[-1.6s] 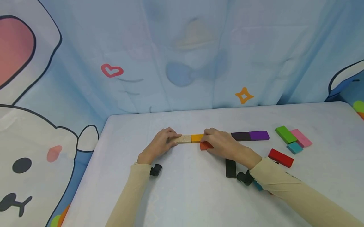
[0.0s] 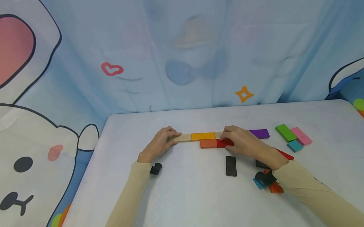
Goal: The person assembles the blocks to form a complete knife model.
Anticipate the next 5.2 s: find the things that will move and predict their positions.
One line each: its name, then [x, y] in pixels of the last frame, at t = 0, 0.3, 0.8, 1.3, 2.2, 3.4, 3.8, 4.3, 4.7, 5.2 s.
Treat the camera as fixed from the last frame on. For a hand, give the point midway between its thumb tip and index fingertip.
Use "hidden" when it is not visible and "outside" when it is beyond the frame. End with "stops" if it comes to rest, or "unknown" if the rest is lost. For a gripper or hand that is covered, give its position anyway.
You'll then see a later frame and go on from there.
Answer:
black rectangular block: [231, 166] [231, 166] [231, 166] [231, 167] [229, 159] [227, 151] stops
right hand: [232, 144] [234, 147] [240, 167] [238, 170] [234, 160] [232, 151] [234, 148] [254, 154] [262, 164] [266, 163]

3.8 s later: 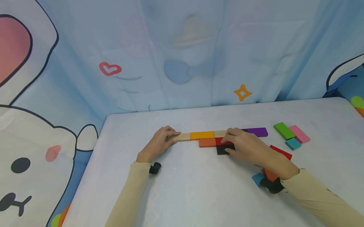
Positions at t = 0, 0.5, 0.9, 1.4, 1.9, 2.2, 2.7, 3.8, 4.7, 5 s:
black rectangular block: [264, 162] [264, 162] [264, 161] [264, 161] [264, 160] [250, 151] [211, 146] [209, 151] stops
right hand: [233, 147] [253, 153] [261, 162] [265, 161] [264, 160] [250, 152] [214, 147] [213, 151] [214, 150] [226, 147]

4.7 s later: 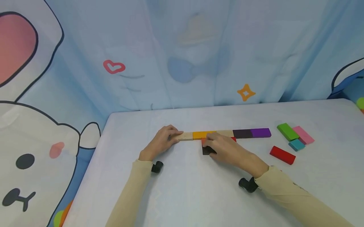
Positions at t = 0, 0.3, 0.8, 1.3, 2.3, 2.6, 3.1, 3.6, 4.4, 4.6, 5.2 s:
red rectangular block: [283, 155] [283, 155] [283, 155] [282, 155] [266, 147] [236, 148] [212, 157] stops
right hand: [217, 150] [229, 147] [268, 153] [282, 154] [266, 147] [239, 148] [216, 157] [216, 158] [217, 159] [217, 158] [253, 158]

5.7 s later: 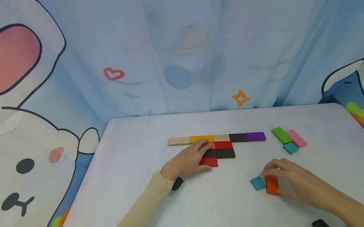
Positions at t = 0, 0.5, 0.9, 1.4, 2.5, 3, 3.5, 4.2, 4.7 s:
orange rectangular block: [272, 184] [273, 186] [278, 190] [283, 186] [229, 162] stops
right hand: [273, 184] [278, 187] [283, 191] [286, 187] [235, 162] [233, 163] [234, 163] [237, 162] [258, 157]

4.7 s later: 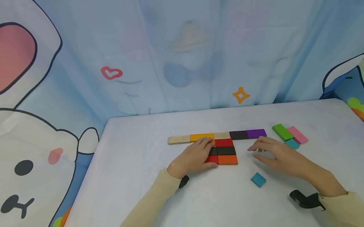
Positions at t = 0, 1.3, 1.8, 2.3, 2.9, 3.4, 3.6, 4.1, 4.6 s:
green rectangular block: [283, 132] [281, 131] [280, 131] [278, 132] [248, 141] [243, 144] stops
left hand: [225, 152] [238, 152] stops
right hand: [259, 154] [284, 130] [285, 130] [283, 131] [252, 142] [246, 144] stops

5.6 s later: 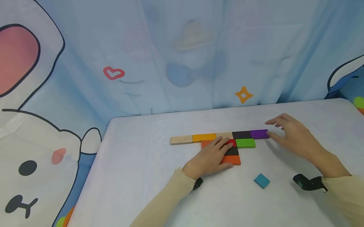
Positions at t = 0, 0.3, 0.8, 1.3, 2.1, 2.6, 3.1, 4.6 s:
pink rectangular block: [304, 135] [304, 135] [303, 135] [303, 134] [269, 137] [251, 151] [249, 152] [248, 151]
right hand: [274, 130] [298, 127] [309, 133] [310, 133] [272, 137] [254, 151] [251, 152] [250, 151]

